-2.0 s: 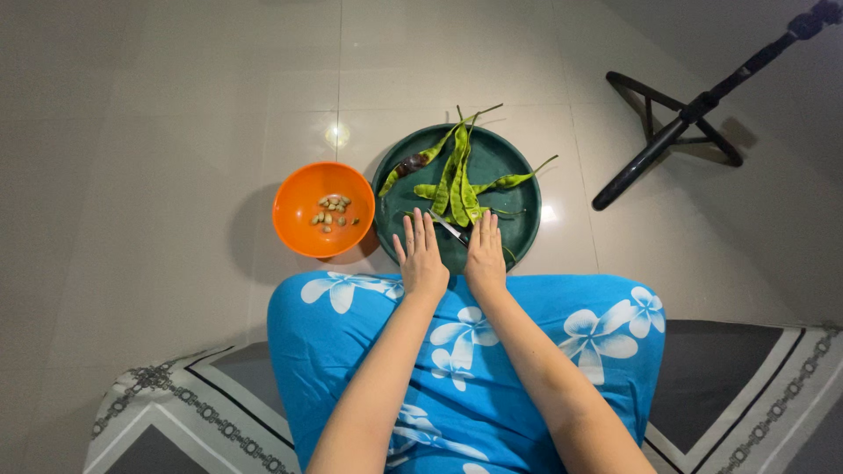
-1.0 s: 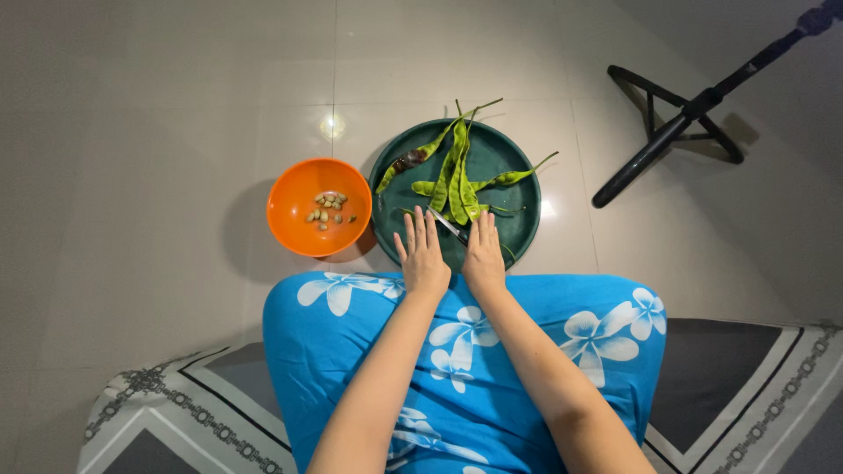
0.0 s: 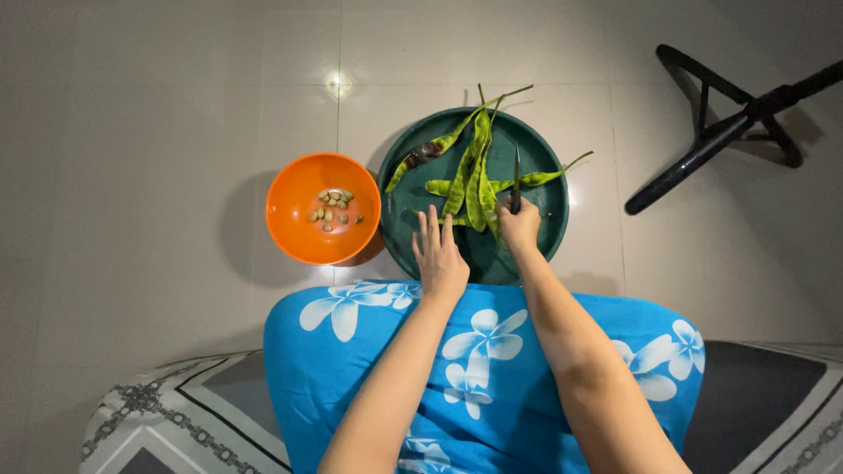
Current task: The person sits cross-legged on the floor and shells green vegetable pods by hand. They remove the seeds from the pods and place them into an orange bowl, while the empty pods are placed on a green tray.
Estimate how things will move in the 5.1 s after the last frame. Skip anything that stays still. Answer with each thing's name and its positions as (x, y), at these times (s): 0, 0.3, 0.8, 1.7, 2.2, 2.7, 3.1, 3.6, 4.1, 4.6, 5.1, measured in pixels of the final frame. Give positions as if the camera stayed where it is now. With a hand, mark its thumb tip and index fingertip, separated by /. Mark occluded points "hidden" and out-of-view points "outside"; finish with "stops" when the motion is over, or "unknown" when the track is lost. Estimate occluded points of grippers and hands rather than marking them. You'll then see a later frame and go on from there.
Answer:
small black-handled knife: (516, 188) (509, 190) (499, 198) (480, 225) (517, 207) (495, 217) (466, 233) (460, 229) (458, 227) (459, 226) (462, 232)
long green bean pod: (487, 198) (487, 198) (460, 207) (461, 225) (467, 222) (468, 221) (461, 220) stops
left hand: (454, 248)/(447, 216) (458, 245)/(447, 216) (462, 227)/(461, 229) (455, 239)/(454, 239) (459, 234)/(463, 226) (463, 236)/(464, 229) (457, 232)/(458, 229) (454, 232)/(458, 221) (455, 233)/(459, 223) (456, 234)/(461, 226) (447, 234)/(452, 230)
right hand: (495, 194)/(504, 192) (478, 195)/(485, 197) (469, 224)/(474, 220) (469, 232)/(469, 216) (482, 220)/(484, 211) (481, 211)/(480, 227) (473, 239)/(487, 250) (475, 242)/(467, 213) (470, 241)/(465, 212) (470, 240)/(467, 214) (479, 243)/(466, 215)

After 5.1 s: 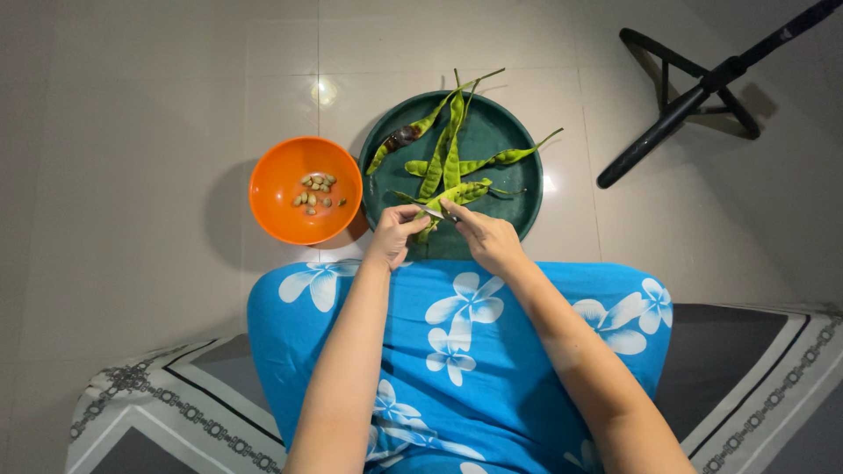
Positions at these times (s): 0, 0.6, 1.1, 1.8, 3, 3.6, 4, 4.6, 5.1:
small black-handled knife: (441, 216) (439, 208) (458, 198) (444, 206) (430, 201) (433, 205) (434, 202) (429, 197) (447, 199)
left hand: (428, 220)/(432, 216) (436, 219)/(440, 211) (428, 212)/(434, 200) (428, 210)/(427, 197) (431, 211)/(432, 200) (426, 210)/(429, 202) (424, 209)/(424, 198) (430, 209)/(430, 198) (420, 205)/(422, 188)
right hand: (458, 227)/(444, 199) (455, 221)/(446, 195) (468, 210)/(460, 188) (459, 221)/(450, 189) (442, 215)/(439, 188) (452, 219)/(441, 191) (450, 215)/(439, 185) (442, 213)/(437, 184) (455, 211)/(449, 181)

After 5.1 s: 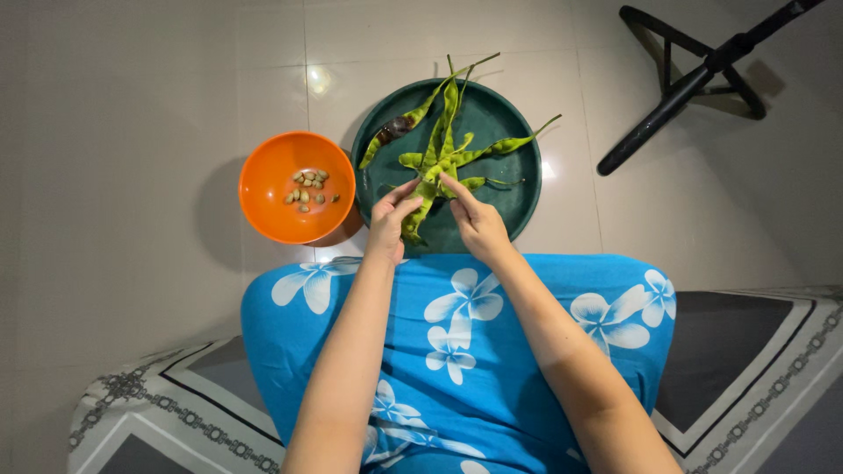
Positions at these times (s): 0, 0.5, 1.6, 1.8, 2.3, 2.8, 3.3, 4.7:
small black-handled knife: (444, 194) (430, 200) (426, 196) (425, 199) (429, 201) (443, 199) (435, 199) (423, 200)
left hand: (417, 201)/(419, 183) (419, 202)/(420, 192) (423, 203)/(424, 194) (422, 204)/(423, 197) (417, 205)/(421, 200) (419, 202)/(423, 195) (419, 199)/(423, 189) (422, 206)/(425, 202)
right hand: (453, 205)/(446, 175) (450, 214)/(433, 181) (447, 212)/(434, 183) (447, 212)/(433, 182) (450, 212)/(432, 184) (452, 209)/(442, 179) (449, 210)/(438, 178) (443, 211)/(432, 185)

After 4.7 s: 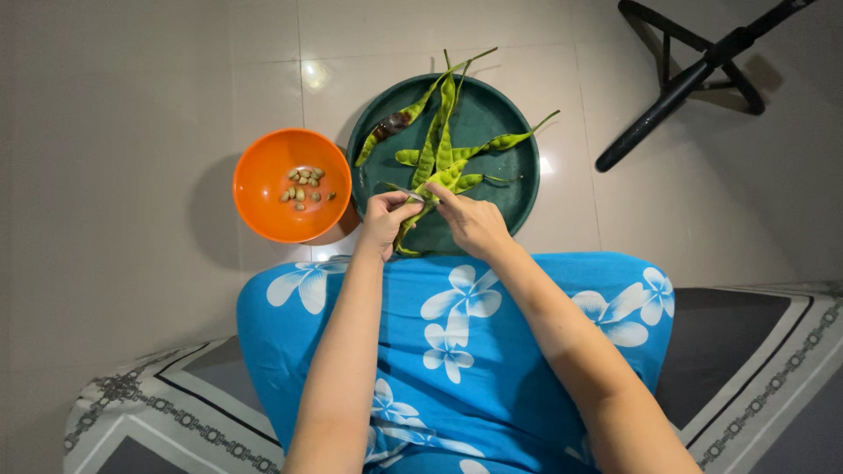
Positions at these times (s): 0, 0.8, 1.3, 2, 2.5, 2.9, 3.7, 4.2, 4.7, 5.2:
small black-handled knife: (420, 198) (441, 196) (433, 198) (430, 193) (429, 196) (430, 199) (435, 197) stops
left hand: (420, 204)/(422, 200) (416, 201)/(420, 198) (422, 197)/(425, 192) (429, 200)/(431, 196) (424, 201)/(428, 197) (420, 202)/(425, 199) (419, 197)/(424, 196) (424, 195)/(426, 190) (435, 204)/(437, 193) (439, 203)/(440, 198)
right hand: (441, 209)/(429, 183) (448, 205)/(433, 181) (452, 211)/(439, 178) (443, 207)/(435, 179) (448, 208)/(437, 182) (452, 210)/(436, 183) (460, 209)/(446, 180) (456, 211)/(446, 176) (448, 208)/(448, 177) (447, 205)/(451, 183)

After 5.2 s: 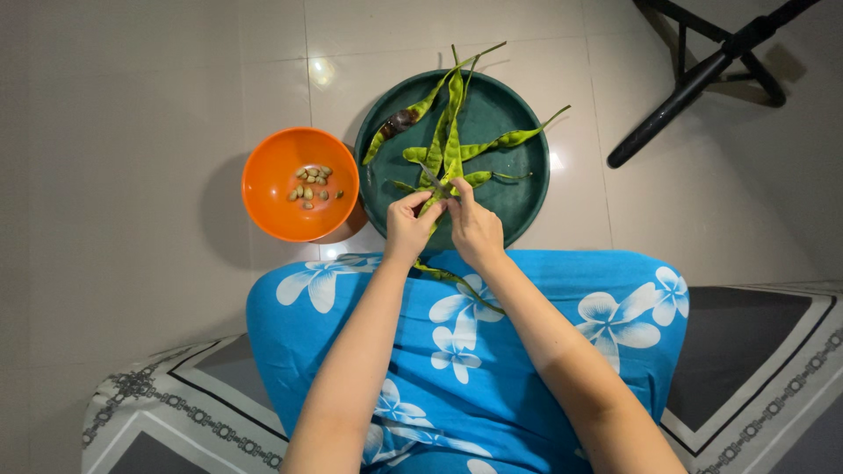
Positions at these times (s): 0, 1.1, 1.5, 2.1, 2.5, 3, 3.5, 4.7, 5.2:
left hand: (443, 202)/(444, 196) (428, 199)/(433, 192) (419, 194)/(427, 185) (428, 200)/(433, 192) (433, 198)/(438, 187) (434, 198)/(439, 189) (427, 201)/(433, 192) (432, 197)/(437, 187) (439, 203)/(437, 191)
right hand: (451, 203)/(456, 180) (456, 205)/(451, 182) (472, 205)/(458, 175) (458, 212)/(444, 181) (452, 204)/(445, 179) (448, 201)/(445, 179) (456, 208)/(445, 180) (454, 204)/(444, 173) (451, 196)/(447, 175)

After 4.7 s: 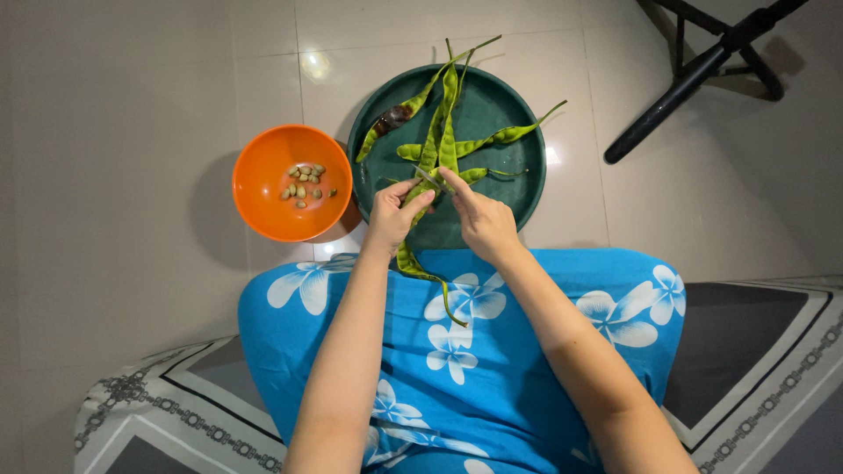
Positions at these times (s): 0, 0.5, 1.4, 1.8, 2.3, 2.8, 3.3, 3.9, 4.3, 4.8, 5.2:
small black-handled knife: (437, 184) (445, 184) (472, 191) (482, 193) (464, 176) stops
long green bean pod: (416, 211) (419, 205) (410, 204) (403, 200) (445, 202) (438, 206) (439, 209) (441, 220) (442, 223) (439, 215) (438, 216)
left hand: (431, 194)/(436, 183) (438, 199)/(436, 187) (422, 186)/(426, 179) (399, 177)/(400, 175) (435, 201)/(435, 193) (427, 201)/(429, 201) (429, 204)/(434, 207) (431, 206)/(424, 230) (426, 204)/(431, 221) (440, 222)/(442, 213) (435, 220)/(435, 214)
right hand: (454, 201)/(443, 169) (450, 192)/(446, 170) (470, 193)/(467, 168) (479, 204)/(492, 169) (457, 204)/(453, 202) (449, 216)/(448, 209) (449, 221)/(450, 217) (449, 216)/(446, 218) (450, 213)/(445, 215) (451, 216)/(447, 206) (451, 215)/(445, 206)

